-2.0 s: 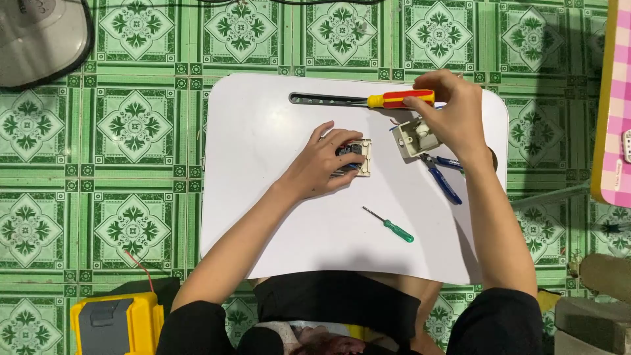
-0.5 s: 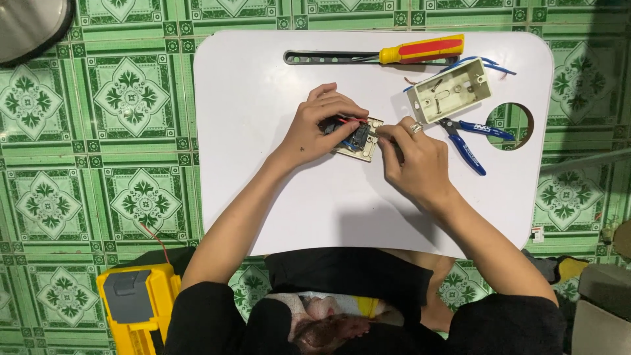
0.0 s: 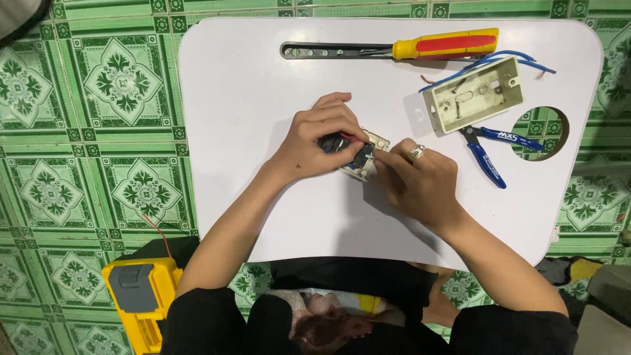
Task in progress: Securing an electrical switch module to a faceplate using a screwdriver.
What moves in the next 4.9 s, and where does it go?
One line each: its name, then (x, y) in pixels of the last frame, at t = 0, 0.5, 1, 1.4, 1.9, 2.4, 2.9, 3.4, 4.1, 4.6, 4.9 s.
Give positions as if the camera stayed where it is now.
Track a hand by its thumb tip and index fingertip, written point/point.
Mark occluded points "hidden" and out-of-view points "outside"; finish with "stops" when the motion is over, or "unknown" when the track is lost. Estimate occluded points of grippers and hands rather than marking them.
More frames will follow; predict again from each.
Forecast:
cream faceplate with switch modules: (356, 153) (355, 153) (355, 154) (355, 157) (354, 157) (355, 157) (356, 161) (354, 163) stops
left hand: (365, 143)/(368, 143) (365, 150)/(358, 151) (365, 150)/(358, 151) (366, 150)/(359, 154) (365, 147)/(358, 153) (364, 147)/(358, 156) (364, 147)/(359, 154) (360, 151)/(361, 150) (367, 157)/(370, 158) (363, 156)/(362, 154) (364, 158)/(360, 159)

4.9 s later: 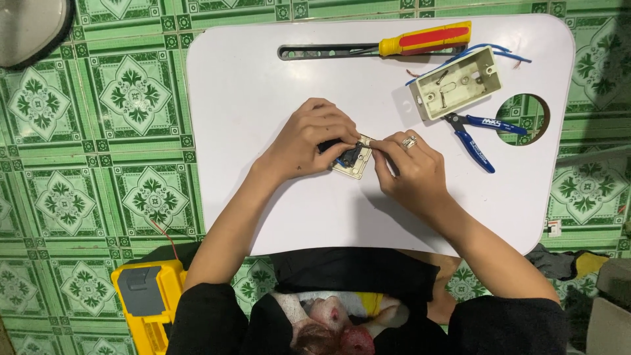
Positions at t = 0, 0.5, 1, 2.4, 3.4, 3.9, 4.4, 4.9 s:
left hand: (357, 145)/(354, 147) (358, 144)/(355, 146) (357, 146)/(353, 146) (355, 145)/(353, 147) (354, 147)/(351, 148) (353, 147)/(351, 148) (355, 149)/(355, 147) (337, 173)/(350, 130)

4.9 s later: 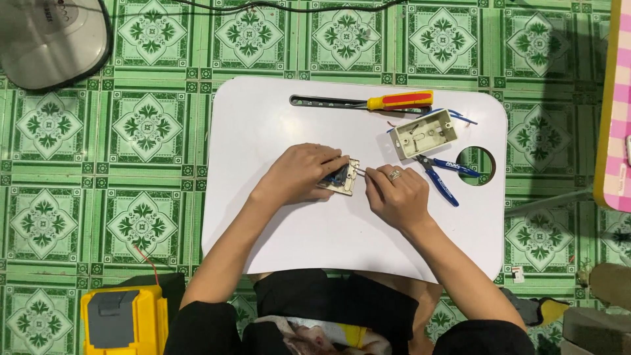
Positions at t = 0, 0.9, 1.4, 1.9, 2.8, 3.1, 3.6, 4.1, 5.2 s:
small green screwdriver: (365, 173) (384, 173) (385, 171) (374, 171) (374, 174) (372, 173) (375, 177) stops
cream faceplate with switch modules: (336, 175) (347, 162) (335, 155) (334, 160) stops
left hand: (331, 197)/(344, 161) (342, 162)/(355, 144) (336, 144)/(346, 131) (341, 150)/(353, 142) (345, 154)/(355, 147) (345, 154)/(354, 148) (346, 154)/(355, 149) (347, 154)/(354, 149) (342, 151)/(355, 138)
right hand: (369, 172)/(368, 173) (379, 171)/(376, 169) (379, 169)/(382, 162) (366, 169)/(366, 168) (367, 172)/(367, 170) (366, 172)/(367, 170) (367, 175)/(368, 173) (367, 175)/(369, 171) (370, 172)/(369, 167)

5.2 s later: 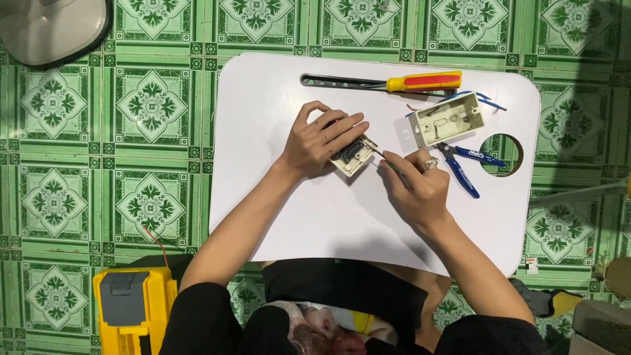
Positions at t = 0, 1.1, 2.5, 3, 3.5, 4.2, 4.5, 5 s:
left hand: (356, 140)/(371, 125) (363, 142)/(365, 137) (361, 140)/(367, 133) (361, 142)/(366, 137) (358, 143)/(366, 134) (356, 144)/(369, 132) (356, 144)/(369, 132) (360, 145)/(366, 138)

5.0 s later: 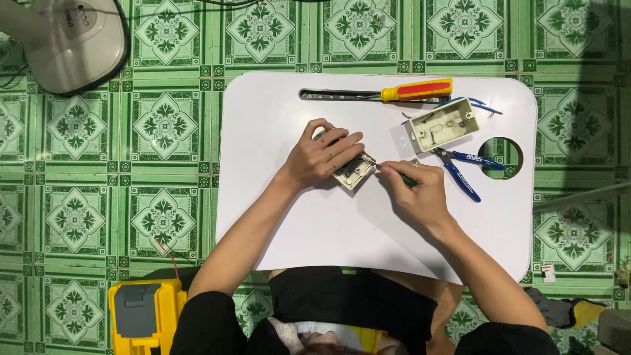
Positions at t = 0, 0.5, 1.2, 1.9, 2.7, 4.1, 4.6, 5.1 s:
left hand: (356, 154)/(362, 146) (352, 151)/(363, 143) (353, 153)/(363, 143) (341, 146)/(358, 132) (346, 148)/(358, 137) (354, 153)/(361, 143) stops

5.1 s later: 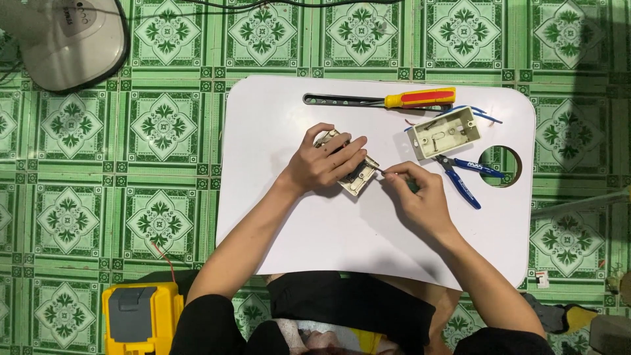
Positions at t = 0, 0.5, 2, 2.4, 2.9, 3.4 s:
small green screwdriver: (400, 179) (389, 177) (576, 208) outside outside (627, 276)
white lap table: (376, 177) (376, 177) (375, 197) (392, 219) (393, 264) (394, 258)
left hand: (361, 160)/(366, 152) (362, 160)/(365, 154) (216, 192)/(202, 174) (170, 237)/(159, 206) (133, 297)/(140, 253) (189, 262)/(195, 232)
right hand: (387, 173)/(383, 172) (388, 173)/(380, 180) (568, 222)/(567, 221) outside outside (619, 279)/(613, 273)

